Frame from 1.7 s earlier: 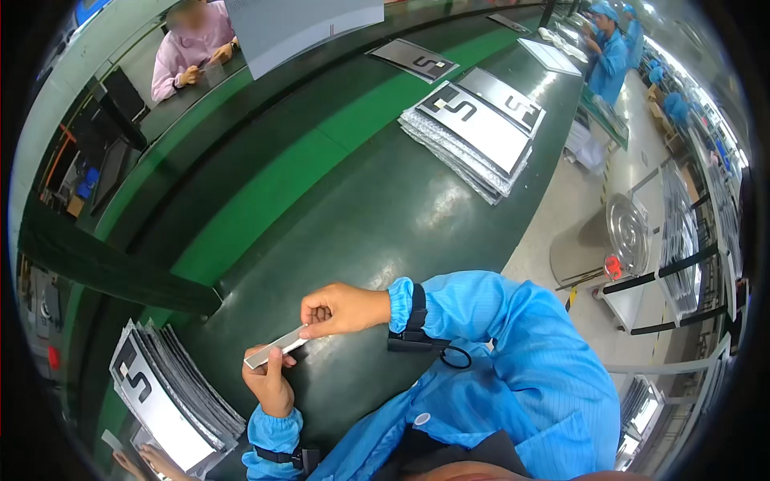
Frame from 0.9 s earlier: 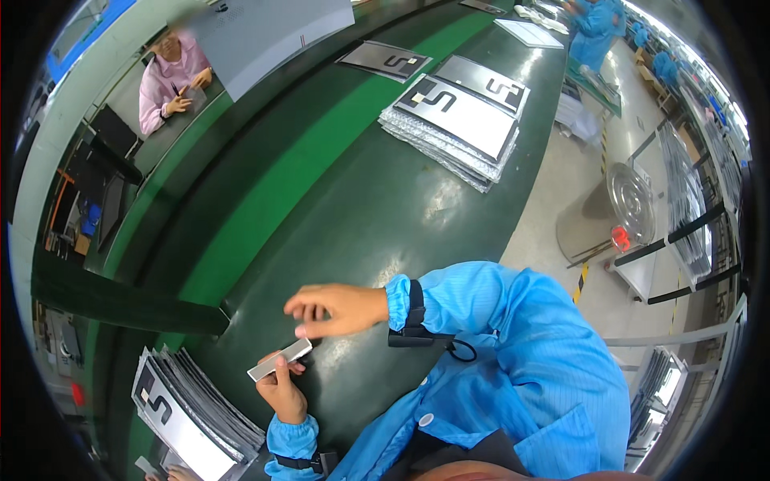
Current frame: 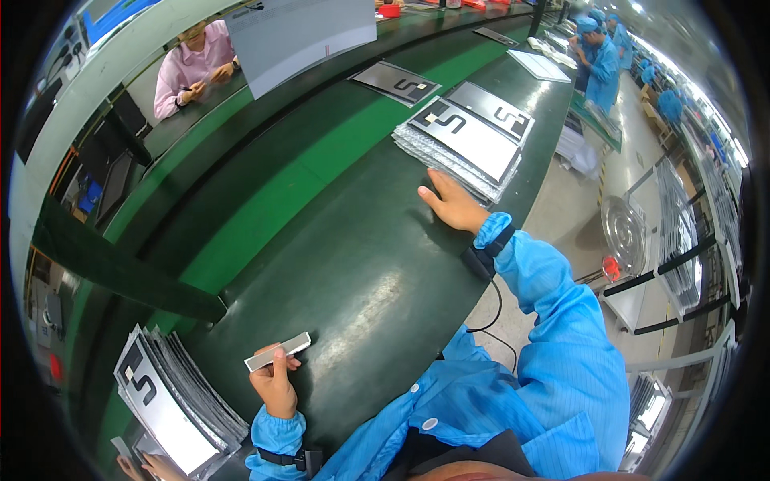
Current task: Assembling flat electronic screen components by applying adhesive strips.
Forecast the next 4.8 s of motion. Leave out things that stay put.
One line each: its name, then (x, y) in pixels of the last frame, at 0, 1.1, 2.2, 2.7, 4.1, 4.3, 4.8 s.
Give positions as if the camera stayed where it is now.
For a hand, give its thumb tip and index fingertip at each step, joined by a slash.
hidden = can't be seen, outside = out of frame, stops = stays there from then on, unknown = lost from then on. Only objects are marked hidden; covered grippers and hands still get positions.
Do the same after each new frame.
bundle of adhesive strips on white backing: (278, 351) (295, 348) (289, 343) (256, 358) (266, 351) (264, 382) (295, 392)
silver screen panel with black flex cable: (395, 82) (419, 71) (353, 108) (316, 287) (348, 298) (351, 314) (324, 336)
left hand: (278, 353)/(279, 349) (311, 347)/(308, 342) (308, 340)/(304, 335) (247, 359)/(260, 350) (255, 348)/(266, 339) (252, 385)/(257, 371) (291, 390)/(296, 374)
right hand: (422, 194)/(433, 174) (450, 98)/(448, 88) (393, 120)/(391, 116) (410, 323)/(392, 303) (388, 278)/(381, 272) (399, 304)/(392, 296) (396, 351)/(379, 327)

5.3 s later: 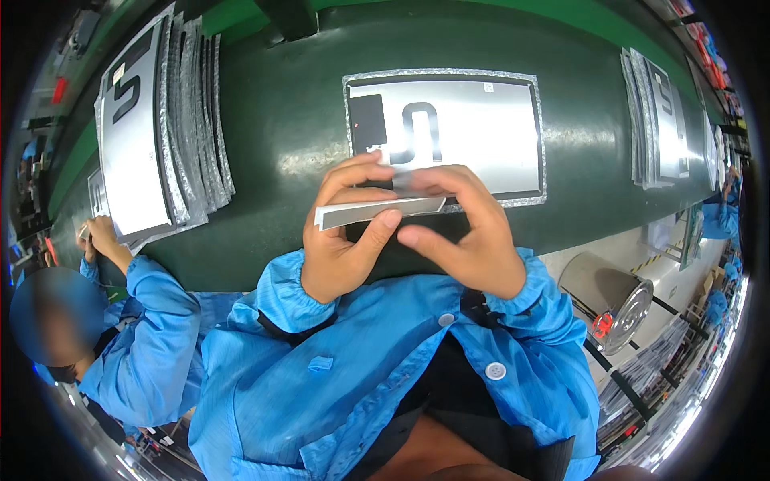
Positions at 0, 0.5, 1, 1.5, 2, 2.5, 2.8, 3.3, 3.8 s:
bundle of adhesive strips on white backing: (379, 210) (403, 209) (391, 201) (409, 212) (408, 209) (414, 214) (316, 140) (309, 158) (309, 158)
single thin adhesive strip: hidden hidden hidden hidden hidden (430, 228) (591, 307) (458, 244) hidden
left hand: (396, 219)/(391, 202) (371, 214)/(377, 191) (392, 215)/(397, 197) (387, 202)/(404, 194) (394, 202)/(406, 199) (371, 185)/(387, 183) (272, 150)/(273, 132) (400, 231)/(399, 204) (400, 265)/(399, 242)
right hand: (405, 238)/(415, 186) (428, 233)/(432, 222) (405, 220)/(410, 194) (413, 207)/(411, 185) (421, 205)/(417, 194) (446, 243)/(450, 235) (604, 276)/(607, 254) (445, 221)/(439, 205) (421, 196)/(420, 194)

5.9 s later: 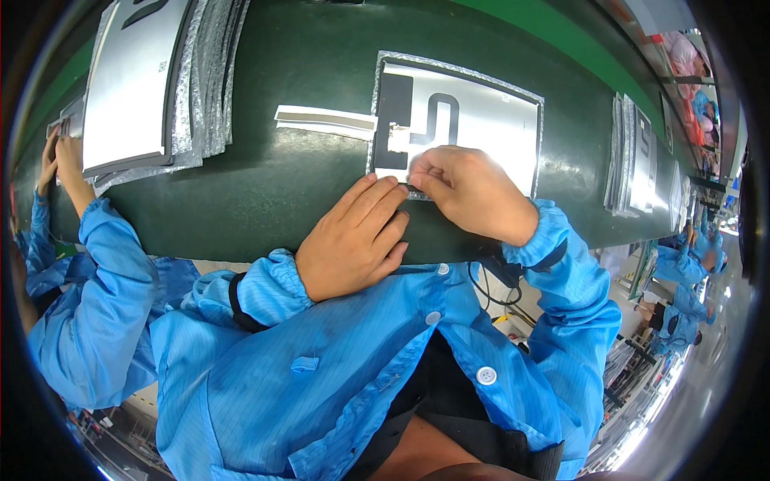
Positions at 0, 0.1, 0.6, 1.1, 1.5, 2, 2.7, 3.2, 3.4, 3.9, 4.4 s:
right hand: (424, 180)/(423, 181) (424, 181)/(423, 182) (419, 182)/(422, 179) (418, 187)/(425, 181) (422, 188)/(434, 156) (469, 195)/(471, 188) (484, 195)/(486, 182) (479, 196)/(485, 184) (480, 197)/(485, 183) (480, 195)/(484, 184) (424, 240)/(449, 184)

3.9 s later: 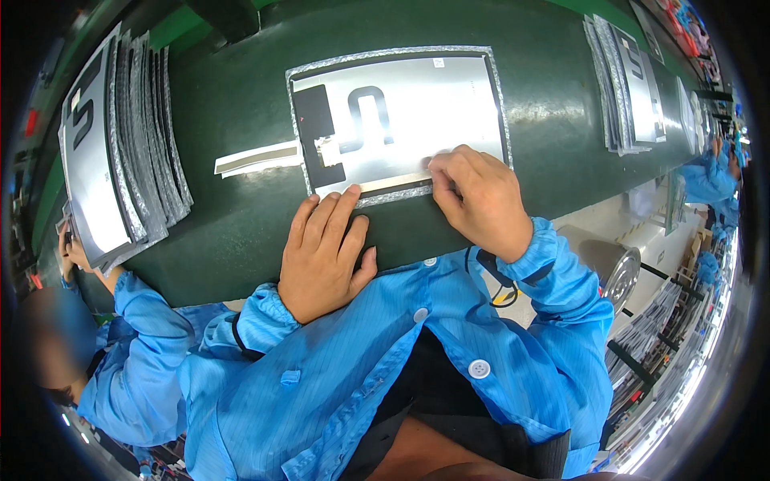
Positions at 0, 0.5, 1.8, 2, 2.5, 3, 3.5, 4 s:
silver screen panel with black flex cable: (398, 123) (398, 123) (398, 123) (408, 120) (415, 127) (48, 174) (99, 158) (98, 148)
single thin adhesive strip: (395, 182) hidden hidden hidden (77, 149) (78, 148) hidden hidden
left hand: (363, 256)/(362, 222) (363, 256)/(360, 221) (375, 255)/(364, 215) (382, 255)/(370, 215) (375, 260)/(369, 234) (90, 302)/(75, 275) (98, 242)/(90, 227) (93, 237)/(92, 223)
right hand: (442, 180)/(440, 167) (383, 246)/(385, 185) (456, 183)/(454, 118) (413, 64)/(415, 41) (483, 120)/(512, 90) unknown

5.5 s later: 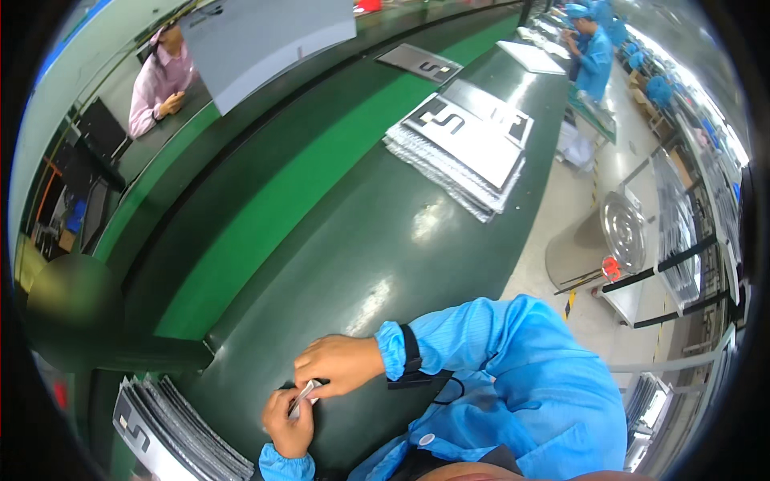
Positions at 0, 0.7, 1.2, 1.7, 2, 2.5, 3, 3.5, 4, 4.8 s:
left hand: (306, 400)/(302, 398) (297, 391)/(291, 386) (302, 389)/(296, 383) (310, 390)/(295, 382) (311, 389)/(297, 381) (309, 389)/(301, 384) (314, 388)/(306, 384) (315, 386)/(306, 381) (327, 383)/(320, 380) (307, 385)/(299, 382)
right hand: (317, 402)/(309, 389) (304, 375)/(301, 370) (313, 379)/(307, 369) (317, 379)/(305, 368) (316, 380)/(304, 367) (317, 378)/(311, 369) (319, 375)/(316, 372) (318, 375)/(317, 369) (318, 363)/(322, 359) (316, 374)/(310, 361)

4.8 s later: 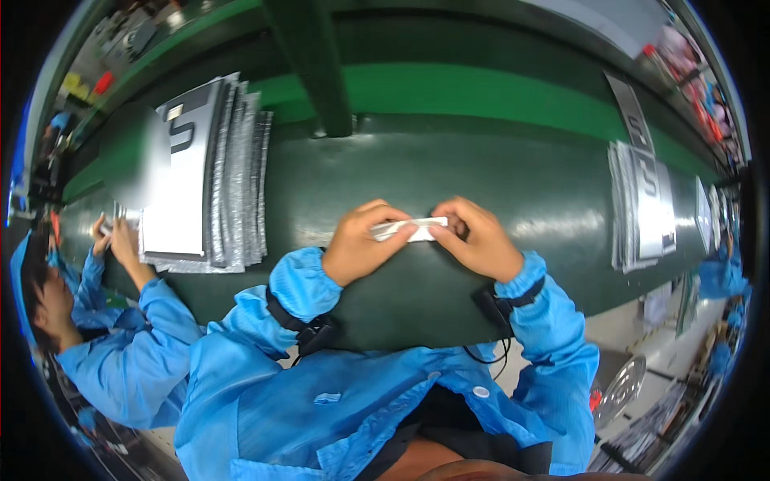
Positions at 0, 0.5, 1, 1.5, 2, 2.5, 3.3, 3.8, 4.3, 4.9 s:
bundle of adhesive strips on white backing: (410, 228) (406, 230) (403, 230) (401, 229) (406, 235) (405, 243) (400, 236) (392, 196) (400, 225) (413, 236)
silver screen panel with black flex cable: (629, 113) (629, 113) (629, 113) (629, 113) (627, 106) (616, 103) (612, 85) (533, 187) (459, 226) (460, 240)
left hand: (413, 237)/(410, 228) (405, 235)/(399, 226) (399, 234)/(395, 227) (395, 234)/(390, 226) (402, 238)/(397, 230) (399, 245)/(395, 237) (395, 242)/(394, 232) (380, 208)/(398, 207) (411, 242)/(399, 202) (410, 256)/(418, 225)
right hand: (435, 236)/(440, 222) (431, 236)/(433, 223) (429, 238)/(425, 227) (450, 255)/(449, 182) (610, 134)/(623, 132) (615, 151)/(624, 142) (622, 121)/(626, 121) (464, 251)/(474, 249) (470, 170)/(486, 150) (472, 147)/(498, 173)

